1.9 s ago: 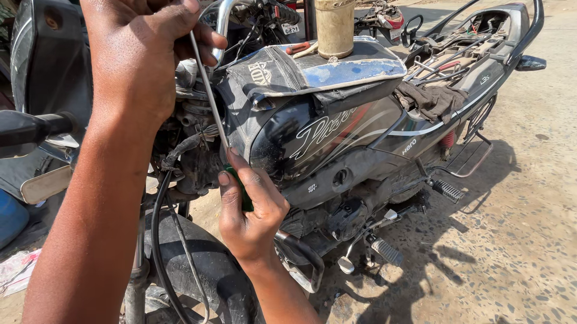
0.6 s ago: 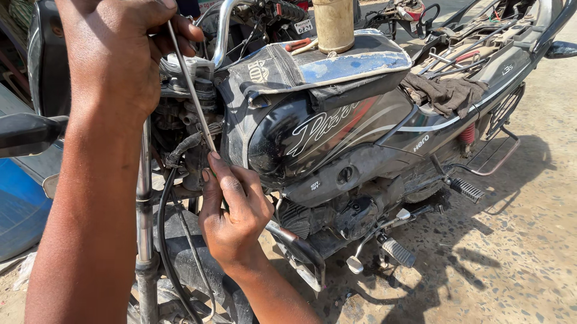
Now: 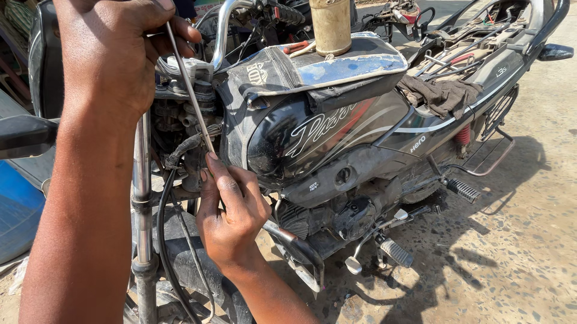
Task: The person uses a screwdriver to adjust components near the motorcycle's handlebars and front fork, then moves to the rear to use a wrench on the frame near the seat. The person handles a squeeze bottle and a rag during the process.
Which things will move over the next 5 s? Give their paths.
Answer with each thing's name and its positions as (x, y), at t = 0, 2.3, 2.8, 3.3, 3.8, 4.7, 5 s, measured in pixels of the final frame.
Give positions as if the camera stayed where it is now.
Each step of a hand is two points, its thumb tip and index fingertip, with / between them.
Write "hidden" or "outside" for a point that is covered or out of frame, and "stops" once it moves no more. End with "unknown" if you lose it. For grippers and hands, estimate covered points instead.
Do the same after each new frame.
green-handled long screwdriver: (200, 120) (210, 112) (220, 114) (220, 116) (316, 179) (561, 147) (495, 76)
cream plastic squeeze bottle: (331, 23) (331, 23) (331, 23) (331, 23) (331, 23) (325, 37) (338, 20)
left hand: (158, 9)/outside (160, 25)/outside (242, 163)/(246, 174) (265, 157)/(247, 171) (310, 202)/(311, 199) (345, 67)/(300, 42) (361, 58)/(306, 41)
right hand: (208, 174)/(213, 156) (245, 168)/(236, 143) (303, 183)/(263, 143) (280, 160)/(236, 156) (304, 240)/(294, 223) (574, 194)/outside (493, 99)/(503, 125)

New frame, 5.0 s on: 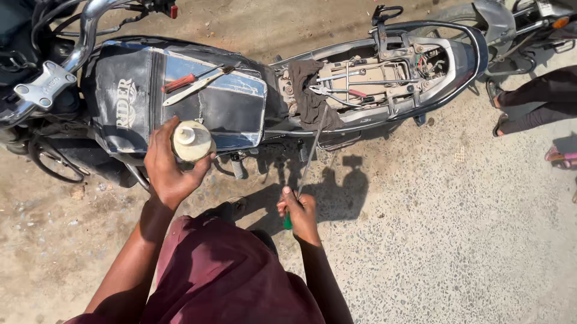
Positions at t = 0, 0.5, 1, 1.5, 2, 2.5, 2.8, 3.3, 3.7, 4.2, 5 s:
green-handled long screwdriver: (307, 167) (219, 52) (266, 90) (379, 122) (317, 100) (317, 99) (319, 102) (408, 117) (390, 114) (345, 77) (354, 60)
cream plastic squeeze bottle: (192, 143) (151, 240) (139, 184) (229, 158) (281, 161) (294, 147) (307, 139) (296, 129) (303, 132) (278, 161) (242, 199)
small red tool and pale brush: (193, 83) (182, 87) (246, 126) (358, 146) hidden hidden hidden hidden hidden hidden hidden
red-handled pliers: (359, 96) (359, 96) (359, 96) (359, 96) (351, 97) (344, 97) (340, 97) (374, 128) (366, 115) (321, 101) (327, 85)
left hand: (209, 154)/(173, 120) (179, 233)/(127, 232) (170, 192)/(120, 166) (242, 174)/(207, 136) (289, 174)/(250, 157) (301, 161)/(265, 141) (310, 155)/(278, 130) (299, 146)/(268, 116) (306, 148)/(273, 121) (289, 173)/(244, 162) (256, 206)/(207, 206)
right hand: (283, 187)/(277, 199) (186, 64)/(196, 83) (252, 106)/(251, 108) (362, 126)/(357, 139) (330, 110)/(332, 99) (332, 106)/(335, 103) (336, 106)/(341, 103) (392, 114)/(386, 119) (382, 100)/(377, 101) (325, 76)/(326, 84) (328, 57)/(326, 63)

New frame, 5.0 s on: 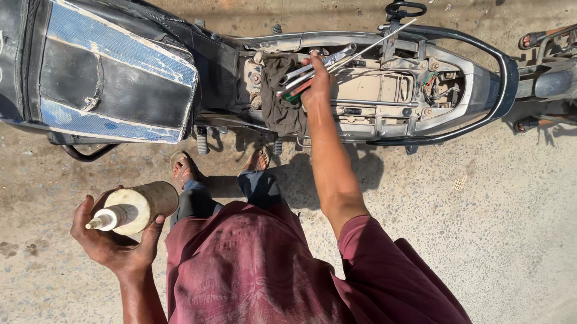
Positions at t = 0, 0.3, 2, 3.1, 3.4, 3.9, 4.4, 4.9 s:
green-handled long screwdriver: (347, 59) (349, 35) (18, 216) outside outside outside outside outside
cream plastic squeeze bottle: (133, 208) (118, 263) hidden outside outside outside outside outside
red-handled pliers: (305, 83) hidden outside outside outside outside outside outside
steel spanners: (320, 65) (345, 46) outside outside outside outside outside outside
left hand: (161, 215)/(89, 206) (149, 260)/(71, 269) unknown
right hand: (316, 48)/(314, 54) (327, 32)/(329, 43) outside outside outside outside outside outside

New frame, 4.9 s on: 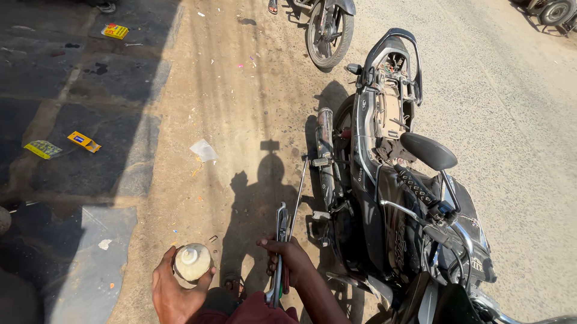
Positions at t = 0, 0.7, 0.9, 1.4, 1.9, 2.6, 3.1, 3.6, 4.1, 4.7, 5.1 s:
green-handled long screwdriver: (293, 223) (239, 162) (186, 133) (53, 67) outside outside outside outside outside outside hidden
cream plastic squeeze bottle: (192, 264) (97, 224) (26, 217) outside outside outside outside outside stops
small red tool and pale brush: hidden hidden hidden (43, 68) outside hidden hidden hidden outside outside hidden
red-handled pliers: (285, 270) (201, 187) (178, 165) (44, 98) outside hidden hidden outside outside hidden hidden
steel spanners: (278, 254) (220, 185) (171, 159) (43, 85) outside outside outside outside outside hidden hidden
left hand: (210, 272)/(170, 250) (121, 225)/(63, 224) (57, 212)/outside outside outside outside outside outside outside outside outside
right hand: (265, 243)/(262, 242) (207, 177)/(206, 176) (151, 146)/(158, 156) (9, 69)/(27, 77) outside outside outside outside outside outside outside

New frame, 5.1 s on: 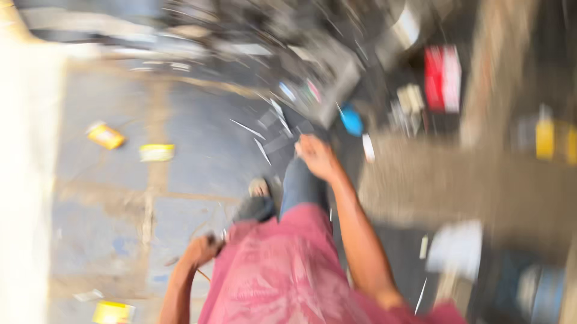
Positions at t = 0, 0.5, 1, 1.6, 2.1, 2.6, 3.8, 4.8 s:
left hand: (229, 239)/(218, 240) (100, 176)/(95, 173) outside outside outside outside outside outside
right hand: (300, 149)/(304, 150) (153, 131)/(154, 124) outside outside outside outside outside outside

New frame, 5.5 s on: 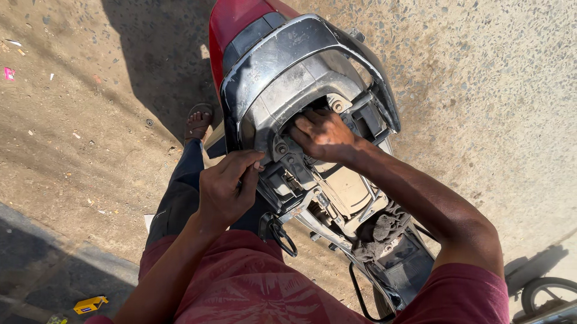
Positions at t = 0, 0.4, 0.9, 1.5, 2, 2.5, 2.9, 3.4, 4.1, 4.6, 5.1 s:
T-handle socket wrench: (365, 183) (365, 183) (365, 183) (365, 183) (365, 183) (365, 183) (365, 183) (362, 177) (358, 170) (367, 204) (332, 175)
bundle of coloured wires: (305, 117) (302, 128) (306, 125) (297, 124) (304, 114) (306, 122) (306, 120) (307, 114) (298, 115) (298, 115) hidden
left hand: (256, 163)/(260, 153) (256, 160)/(260, 155) (252, 160)/(257, 157) (255, 164)/(261, 156) (278, 154)/(293, 121) (274, 149)/(290, 118) (273, 155)/(281, 127) (274, 156)/(284, 131) (337, 176)/(359, 166) (331, 165)/(348, 169) (306, 141)/(325, 144)
right hand: (300, 131)/(300, 131) (317, 132)/(309, 127) (309, 138)/(305, 127) (293, 128)/(292, 111) (301, 140)/(297, 113) (319, 119)/(321, 106) (311, 122)/(314, 107) (323, 139)/(325, 118) (364, 208)/(364, 197) (392, 231)/(386, 216) (358, 194)/(356, 185)

